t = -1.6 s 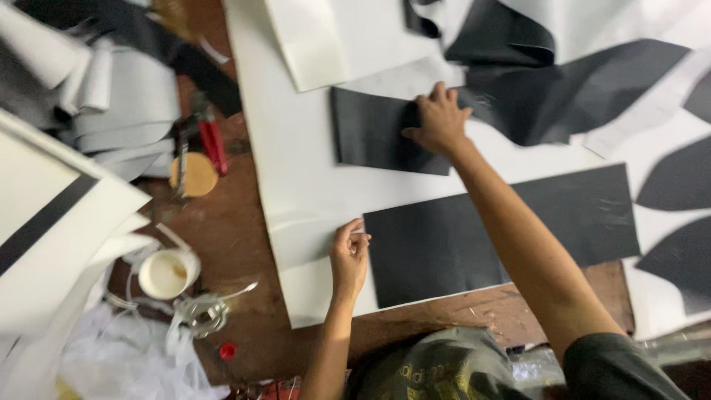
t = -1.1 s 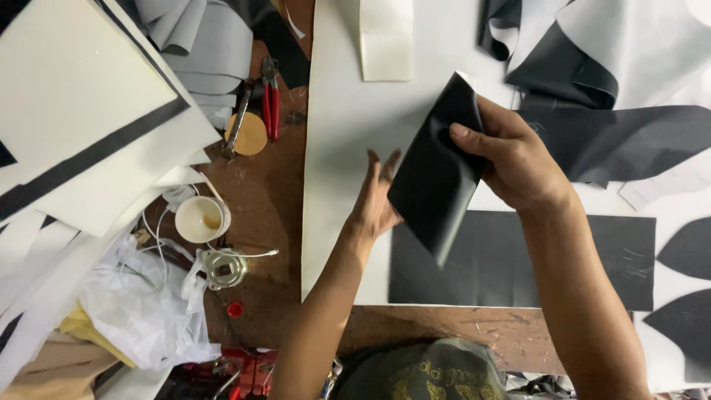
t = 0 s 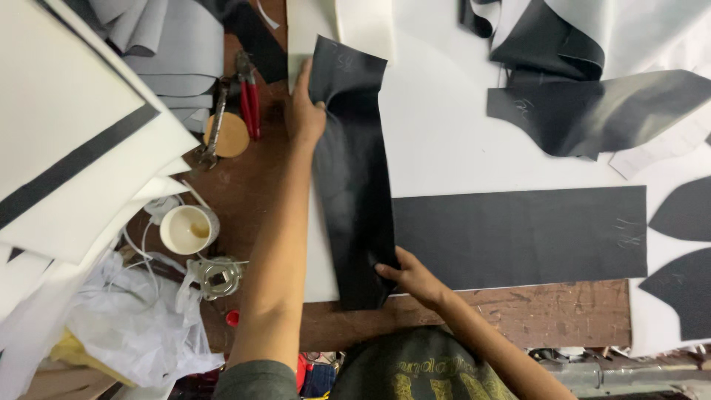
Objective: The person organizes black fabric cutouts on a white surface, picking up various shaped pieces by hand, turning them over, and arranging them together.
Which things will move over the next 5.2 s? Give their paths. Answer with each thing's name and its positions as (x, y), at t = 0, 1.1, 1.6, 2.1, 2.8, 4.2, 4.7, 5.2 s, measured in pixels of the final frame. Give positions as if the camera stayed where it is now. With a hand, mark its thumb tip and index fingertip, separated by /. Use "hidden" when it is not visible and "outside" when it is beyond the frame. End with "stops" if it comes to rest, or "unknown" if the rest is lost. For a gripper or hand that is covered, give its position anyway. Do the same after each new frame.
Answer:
narrow black rectangular fabric piece: (353, 178) (330, 138) (297, 119) (283, 112) (296, 121) (307, 129) (300, 110) (355, 104)
folded cream foam strip: (364, 27) outside outside stops
left hand: (323, 103)/(307, 57) (296, 116)/(286, 98) (272, 170)/(261, 157) (289, 217)/(271, 211) (284, 241)/(271, 233) (332, 98)/(329, 70) unknown
right hand: (377, 267)/(373, 248) (362, 7)/(372, 17) unknown

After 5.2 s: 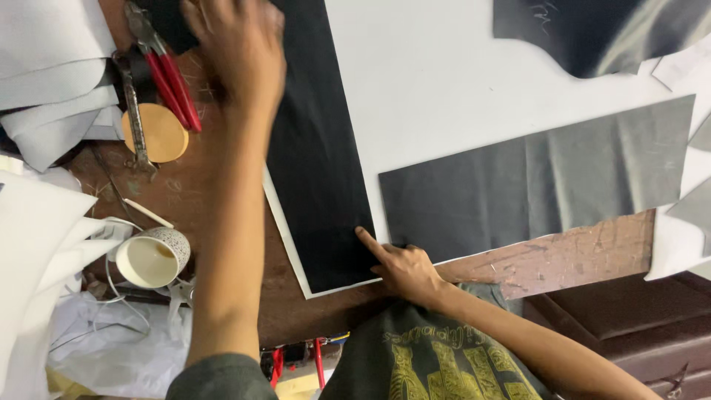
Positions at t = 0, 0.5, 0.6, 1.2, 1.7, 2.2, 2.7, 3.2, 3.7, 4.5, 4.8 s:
wide black rectangular fabric piece: (535, 187) (535, 187) (535, 187) (535, 187) (553, 139) (572, 151) (566, 153) (581, 156) (573, 153) (629, 138) (629, 138)
curved black cutout with chalk mark and narrow tab: (600, 33) (600, 33) (600, 33) (600, 33) (600, 33) (600, 33) (600, 33) (600, 33) (600, 33) (600, 33) outside
right hand: (374, 271)/(360, 227) (389, 276)/(376, 257) (411, 246)/(407, 218) (482, 215)/(486, 185) (636, 164)/(669, 151) (663, 136)/(669, 136) (662, 135)/(668, 136) (589, 146)/(605, 123) (649, 120)/(668, 103) (664, 150)/(680, 132) (660, 146)/(678, 125)

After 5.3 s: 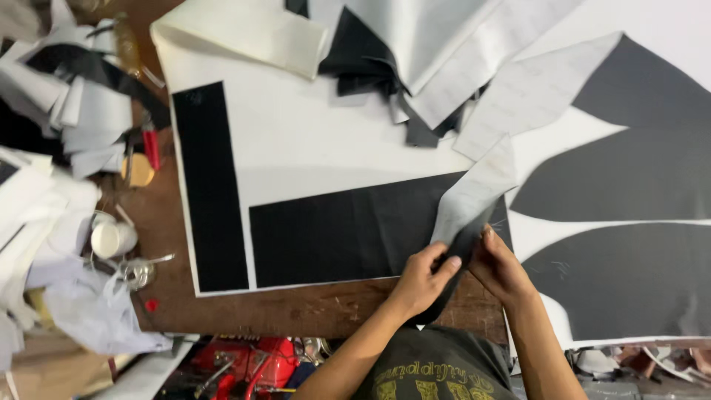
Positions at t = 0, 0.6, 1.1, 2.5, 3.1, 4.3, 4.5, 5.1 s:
curved black cutout with chalk mark and narrow tab: (464, 222) (443, 249) (440, 250) (419, 237) (539, 262) (633, 204) (643, 239) (632, 278)
left hand: (456, 261)/(449, 262) (418, 311)/(417, 298) (426, 231)/(435, 216) (428, 279)/(423, 245) (603, 264)/(593, 250) (595, 213)/(590, 181) (519, 232)/(505, 185) (503, 306)/(519, 285)
right hand: (488, 231)/(469, 227) (454, 275)/(451, 261) (444, 332)/(445, 292) (436, 265)/(426, 261) (657, 298)/(626, 258) outside outside (694, 309)/outside

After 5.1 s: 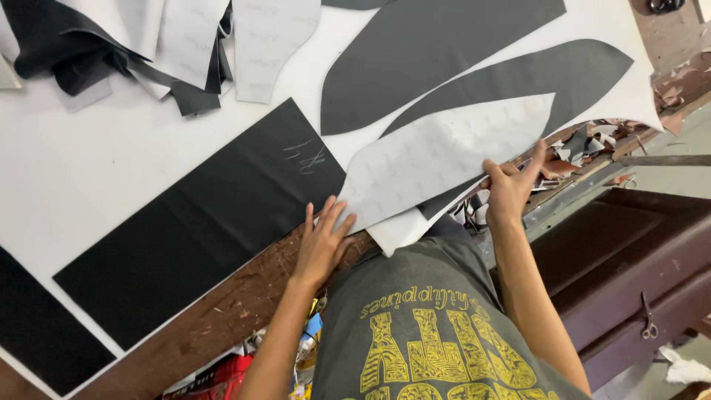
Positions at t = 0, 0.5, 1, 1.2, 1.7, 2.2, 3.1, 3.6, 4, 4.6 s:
curved black cutout with chalk mark and narrow tab: (444, 158) (388, 191) (355, 175) (350, 177) (346, 169) (344, 180) (355, 155) (376, 143) stops
curved white-backed black cutout with narrow tab: (272, 44) (272, 44) (272, 44) (272, 44) (272, 44) (272, 44) (272, 44) (272, 44) (283, 11) (346, 180)
left hand: (355, 238)/(356, 213) (287, 218)/(283, 213) (243, 213)/(236, 209) (237, 213)/(234, 213) (218, 209)/(216, 213) (246, 217)/(215, 193) (223, 197)/(203, 184) (264, 143)/(247, 129) (278, 77)/(259, 57) (251, 253)/(240, 239)
right hand: (488, 163)/(533, 143) (467, 101)/(479, 112) (463, 117)/(480, 104) (466, 116)/(475, 109) (487, 110)/(490, 106) (457, 145)/(471, 135) (480, 132)/(486, 131) (512, 116)/(514, 116) (464, 135)/(466, 132) (443, 107)/(450, 74)

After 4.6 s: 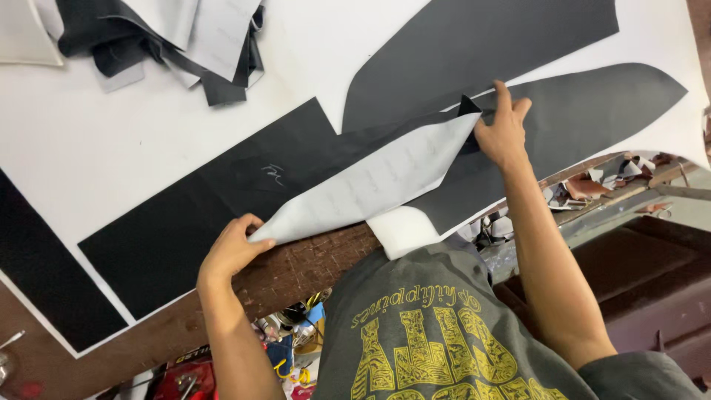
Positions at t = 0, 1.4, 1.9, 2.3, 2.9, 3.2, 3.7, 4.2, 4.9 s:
curved black cutout with chalk mark and narrow tab: (333, 161) (282, 221) (554, 78) outside outside outside outside hidden hidden
curved white-backed black cutout with narrow tab: (372, 181) (373, 169) (450, 106) outside outside outside stops
curved white-backed black cutout with square end: (220, 33) (220, 33) (220, 33) (220, 33) (220, 33) (220, 33) outside (582, 17) (541, 115)
left hand: (273, 243)/(264, 227) (260, 184)/(251, 167) (311, 116)/(297, 112) outside outside outside outside (507, 24)/outside (401, 172)/(375, 170)
right hand: (481, 118)/(493, 86) (485, 155)/(498, 134) (600, 100)/(591, 104) outside outside (665, 20)/(667, 5) (641, 13)/outside outside/(621, 18) (638, 71)/(619, 76)

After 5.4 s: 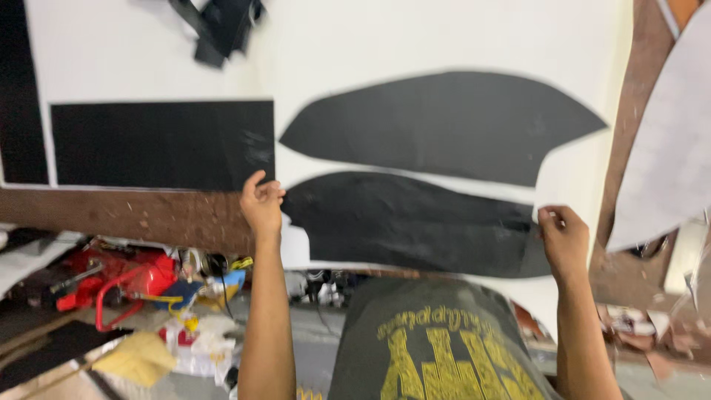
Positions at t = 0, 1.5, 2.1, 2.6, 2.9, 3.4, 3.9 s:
curved white-backed black cutout with square end: (411, 222) (419, 199) (419, 199) (419, 199) (419, 199) (525, 220) outside
curved white-backed black cutout with square end: hidden (320, 9) (410, 163) (421, 224) (417, 212) (422, 225) (502, 190)
left hand: (278, 179)/(266, 167) (283, 15)/(279, 22) (384, 156)/(389, 143) (326, 215)/(296, 192) (316, 218)/(303, 202) (322, 230)/(315, 220) (419, 153)/(419, 127)
right hand: (538, 209)/(536, 211) (457, 211)/(454, 201) (466, 224)/(458, 219) (529, 232)/(535, 222) (522, 221)/(536, 211) (519, 234)/(529, 221) (581, 255)/(574, 253)

